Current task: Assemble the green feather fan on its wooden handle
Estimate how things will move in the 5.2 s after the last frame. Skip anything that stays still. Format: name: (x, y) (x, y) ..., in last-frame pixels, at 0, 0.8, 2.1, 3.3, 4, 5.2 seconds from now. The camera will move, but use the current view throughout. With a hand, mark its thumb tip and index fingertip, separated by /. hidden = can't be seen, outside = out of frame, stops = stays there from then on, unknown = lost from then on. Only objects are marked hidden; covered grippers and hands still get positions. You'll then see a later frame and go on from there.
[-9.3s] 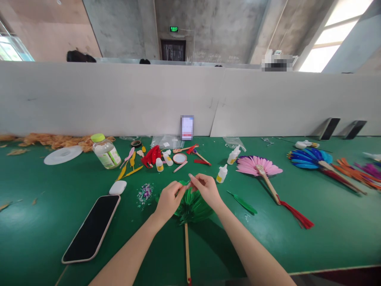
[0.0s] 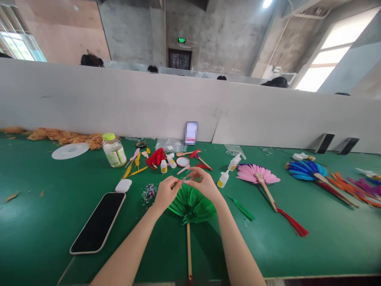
right hand: (185, 180)/(187, 170) (188, 177)/(189, 173) (187, 178)/(186, 172) (190, 174)/(188, 168) (191, 174)/(188, 166) (189, 178)/(189, 182)

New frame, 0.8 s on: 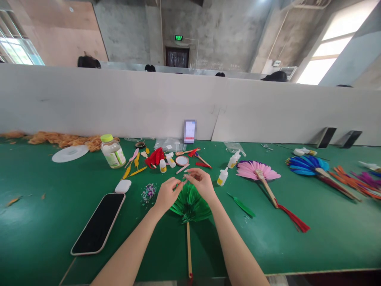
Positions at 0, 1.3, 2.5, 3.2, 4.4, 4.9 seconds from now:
right hand: (186, 176)/(188, 172) (185, 177)/(185, 170) (188, 173)/(186, 167) (190, 173)/(187, 165) (187, 176)/(188, 180) (188, 177)/(192, 183)

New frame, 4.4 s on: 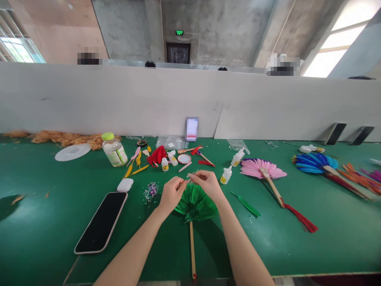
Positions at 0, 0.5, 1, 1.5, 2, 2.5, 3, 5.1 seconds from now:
right hand: (190, 176)/(190, 180) (190, 176)/(195, 182) (193, 181)/(197, 185) (207, 170)/(207, 176) (192, 174)/(188, 173) (193, 175)/(188, 175) (195, 175)/(192, 174) (150, 180)/(153, 181)

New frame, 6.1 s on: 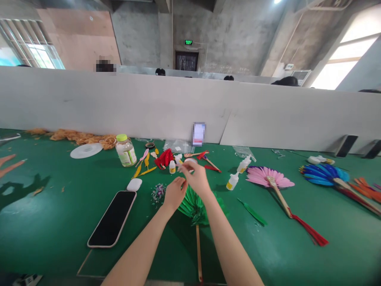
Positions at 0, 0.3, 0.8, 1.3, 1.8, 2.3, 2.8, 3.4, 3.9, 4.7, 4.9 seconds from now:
left hand: (187, 179)/(186, 185) (189, 180)/(189, 187) (196, 183)/(193, 191) (195, 183)/(192, 192) (196, 184)/(193, 192) (194, 183)/(191, 191) (196, 182)/(197, 186) (196, 180)/(195, 189) stops
right hand: (181, 167)/(180, 169) (206, 170)/(206, 167) (203, 173)/(200, 168) (202, 173)/(198, 169) (206, 170)/(199, 169) (200, 174)/(199, 174) (206, 171)/(201, 174) (205, 171)/(201, 177) (207, 169)/(204, 180) (207, 169)/(202, 172) (204, 170)/(200, 175)

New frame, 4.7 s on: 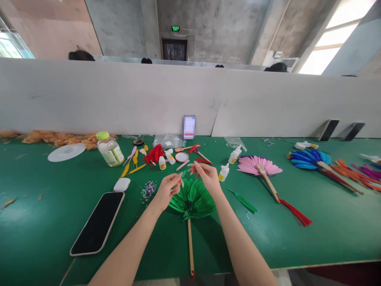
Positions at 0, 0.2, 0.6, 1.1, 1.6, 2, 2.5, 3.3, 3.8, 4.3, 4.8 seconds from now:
right hand: (196, 164)/(191, 167) (192, 166)/(188, 170) (195, 167)/(193, 175) (207, 161)/(203, 167) (193, 167)/(188, 167) (195, 168)/(193, 174) (200, 165)/(198, 174) unknown

